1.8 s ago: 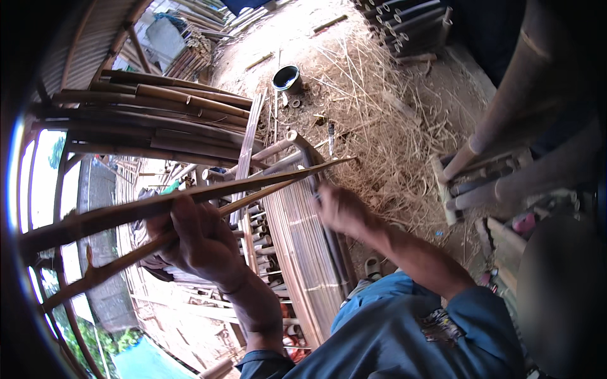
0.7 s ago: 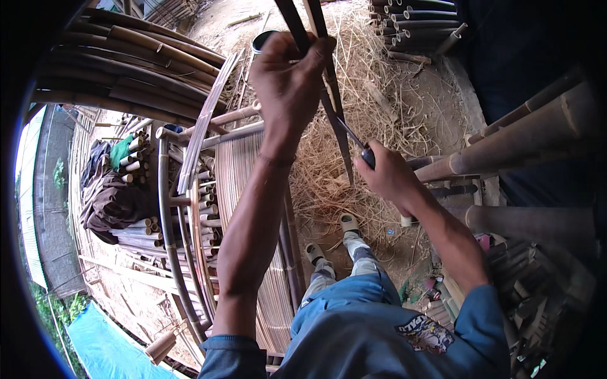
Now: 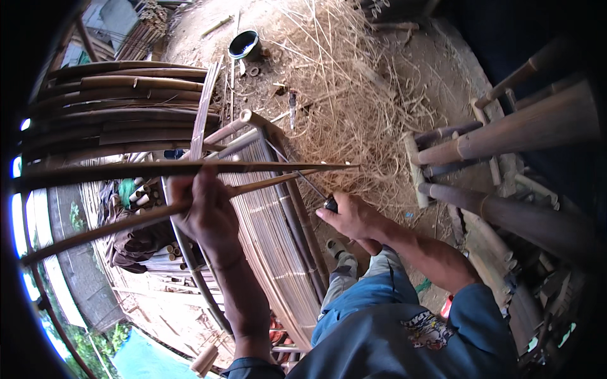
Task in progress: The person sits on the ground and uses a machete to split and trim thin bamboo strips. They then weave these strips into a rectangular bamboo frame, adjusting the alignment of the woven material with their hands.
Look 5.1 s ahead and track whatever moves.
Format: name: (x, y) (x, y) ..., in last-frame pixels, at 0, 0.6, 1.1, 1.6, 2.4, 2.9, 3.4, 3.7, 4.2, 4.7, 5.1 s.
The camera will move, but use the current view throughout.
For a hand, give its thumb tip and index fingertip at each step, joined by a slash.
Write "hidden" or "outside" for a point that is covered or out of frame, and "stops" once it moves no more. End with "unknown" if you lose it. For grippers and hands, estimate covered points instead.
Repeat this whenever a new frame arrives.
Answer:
machete: (309, 184) (340, 171) (324, 173) (341, 179) (304, 239) (282, 255) (245, 242) (203, 209) (217, 291) (197, 257) (197, 224)
long bamboo strip with dark skin: (228, 192) (282, 160) (306, 168) (290, 217) (299, 319) (270, 331) (247, 307) (235, 277) (208, 277) (219, 283) (224, 268)
thin pale bamboo strip: (204, 168) (242, 190) (272, 194) (283, 218) (294, 290) (262, 246) stops
left hand: (197, 165)/(197, 185) (279, 182)/(254, 159) (262, 170)/(265, 175) (191, 265)/(194, 257) (276, 360)/(281, 359) (259, 347)/(259, 343) (264, 344)/(262, 332) (254, 322)/(261, 315) (232, 311)/(243, 313) (243, 323)/(249, 319) (259, 338)/(262, 332)
right hand: (320, 212)/(333, 203) (347, 189)/(356, 185) (337, 191)/(345, 188) (345, 196)/(347, 198) (309, 249)/(318, 250) (283, 267)/(294, 266) (239, 255)/(250, 256) (219, 239)/(235, 228) (235, 305)/(249, 282) (223, 286)/(243, 266) (216, 242)/(240, 217)

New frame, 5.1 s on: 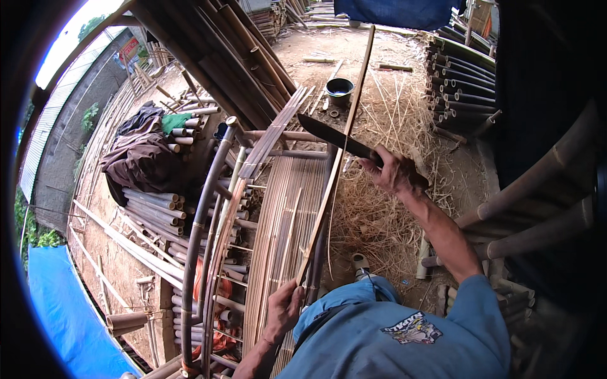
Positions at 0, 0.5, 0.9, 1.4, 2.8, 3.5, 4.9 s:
machete: (347, 144) (362, 119) (401, 95) (397, 91) (393, 123) (431, 69) (379, 128)
long bamboo strip with dark skin: (327, 194) (327, 207) (346, 210) (326, 199) (350, 200) (370, 210) (333, 214)
left hand: (301, 288)/(304, 284) (289, 307)/(289, 301) (287, 322)/(288, 321) (297, 284)/(302, 277) (304, 312)/(309, 305) (296, 341)/(301, 349) (310, 277)/(307, 268)
right hand: (362, 160)/(378, 160) (375, 151)/(386, 151) (412, 112)/(424, 120) (413, 119)/(418, 127) (413, 137)/(417, 148) (442, 82)/(448, 98) (367, 143)/(367, 154)

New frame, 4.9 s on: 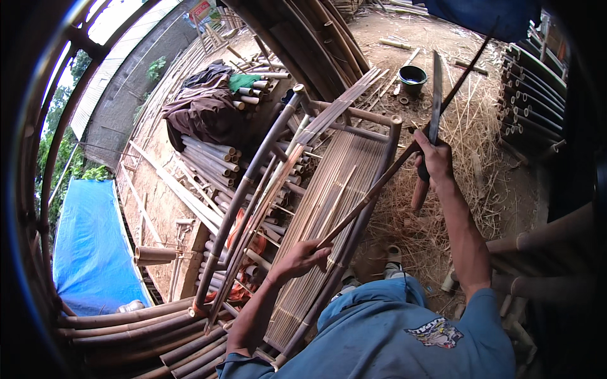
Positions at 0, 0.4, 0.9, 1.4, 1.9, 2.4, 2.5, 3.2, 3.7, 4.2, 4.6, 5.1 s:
machete: (434, 118) (345, 210) (347, 197) (436, 100) (426, 103) (551, 75) (526, 74) (371, 186) (429, 116) (491, 52) (480, 94) (363, 178)
long bamboo strip with dark skin: (372, 192) (359, 181) (361, 178) (388, 187) (386, 184) (364, 186) (359, 179) (391, 168) (398, 173) (416, 201) (420, 190) (378, 151)
left hand: (333, 247)/(334, 238) (346, 223)/(349, 223) (345, 231)/(346, 231) (320, 280)/(324, 277) (298, 284)/(296, 290) (270, 299)/(269, 306) (288, 287)/(287, 287) (384, 233)/(380, 205) (364, 269)/(362, 230) (298, 303)/(308, 304) (324, 288)/(326, 284) (363, 182)/(374, 177)
right hand: (420, 131)/(418, 143) (364, 216)/(385, 205) (366, 215)/(384, 207) (447, 119)/(457, 133) (447, 128)/(461, 134) (544, 85)/(551, 108) (531, 90)/(540, 112) (391, 200)/(408, 198) (436, 141)/(449, 152) (496, 82)/(501, 101) (455, 113)/(456, 127) (387, 182)/(408, 177)

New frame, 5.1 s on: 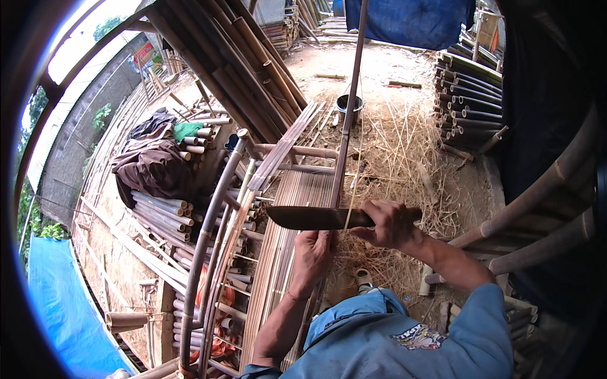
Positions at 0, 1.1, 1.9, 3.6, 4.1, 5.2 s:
machete: (327, 218) (420, 89) (367, 176) (457, 128) (439, 230) (436, 260)
long bamboo strip with dark skin: (337, 189) (366, 213) (348, 194) (365, 218) (329, 255) (415, 284)
left hand: (329, 222)/(337, 215) (304, 327)/(308, 322) (327, 262)/(327, 260) (297, 339)/(295, 341) (283, 253)/(269, 250) outside/(440, 366)
right hand: (353, 217)/(368, 207) (428, 116)/(435, 127) (388, 191)/(398, 189) (458, 131)/(456, 148) (460, 236)/(420, 256) (418, 287)/(409, 288)

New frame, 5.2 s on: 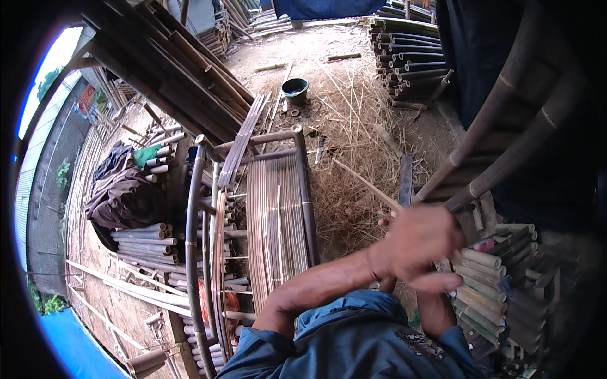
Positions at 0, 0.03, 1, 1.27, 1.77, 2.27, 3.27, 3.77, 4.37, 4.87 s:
machete: (405, 185) (395, 173) (420, 285) (411, 279) (411, 234) (394, 210) (326, 140) (350, 145) (401, 157) (394, 158)
long bamboo strip with dark skin: (391, 202) (368, 189) (431, 258) (441, 256) (431, 249) (439, 234) (333, 90) (376, 99) (430, 115) (428, 128)
left hand: (456, 286)/(449, 254) (437, 264)/(429, 230) (432, 300)/(419, 282) (446, 294)/(427, 274) (435, 279)/(418, 266) (442, 264)/(423, 250) (280, 54)/(300, 72) unknown
right hand: (399, 215)/(391, 221) (400, 219)/(392, 221) (453, 299)/(453, 286) (444, 290)/(443, 279) (434, 266)/(431, 261) (410, 245)/(413, 245) (337, 152)/(344, 161) (382, 177)/(374, 158) (428, 191)/(424, 183) (411, 180)/(416, 182)

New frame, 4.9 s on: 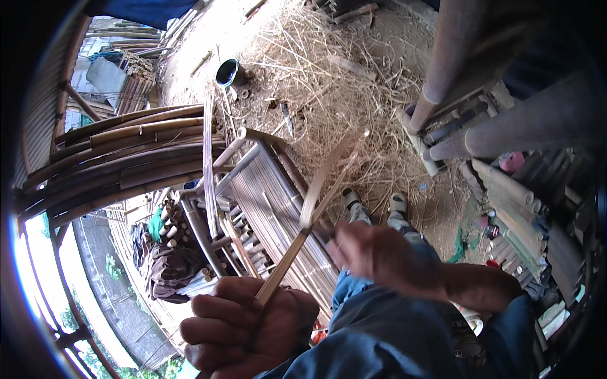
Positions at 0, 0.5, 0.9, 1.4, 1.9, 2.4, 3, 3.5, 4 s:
machete: (305, 226) (320, 170) (330, 158) (296, 166) (317, 159) (338, 157) (334, 151) (312, 156) (350, 155)
long bamboo strip with dark skin: (289, 256) (292, 172) (295, 150) (310, 150) (325, 149) (320, 147) (326, 145) (326, 149) (326, 150)
left hand: outside/(245, 353) (244, 223)/(265, 201) (252, 189)/(268, 174) (267, 180)/(283, 171) (304, 168)/(311, 160) (290, 163)/(302, 157) (297, 155)/(305, 154) (295, 144)/(303, 152) (292, 143)/(300, 152)
right hand: (340, 253)/(351, 246) (345, 188)/(355, 185) (345, 175)/(353, 175) (331, 173)/(337, 172) (338, 172)/(343, 169) (354, 166)/(359, 166) (347, 164)/(353, 165) (338, 162)/(343, 162) (362, 161)/(366, 161)

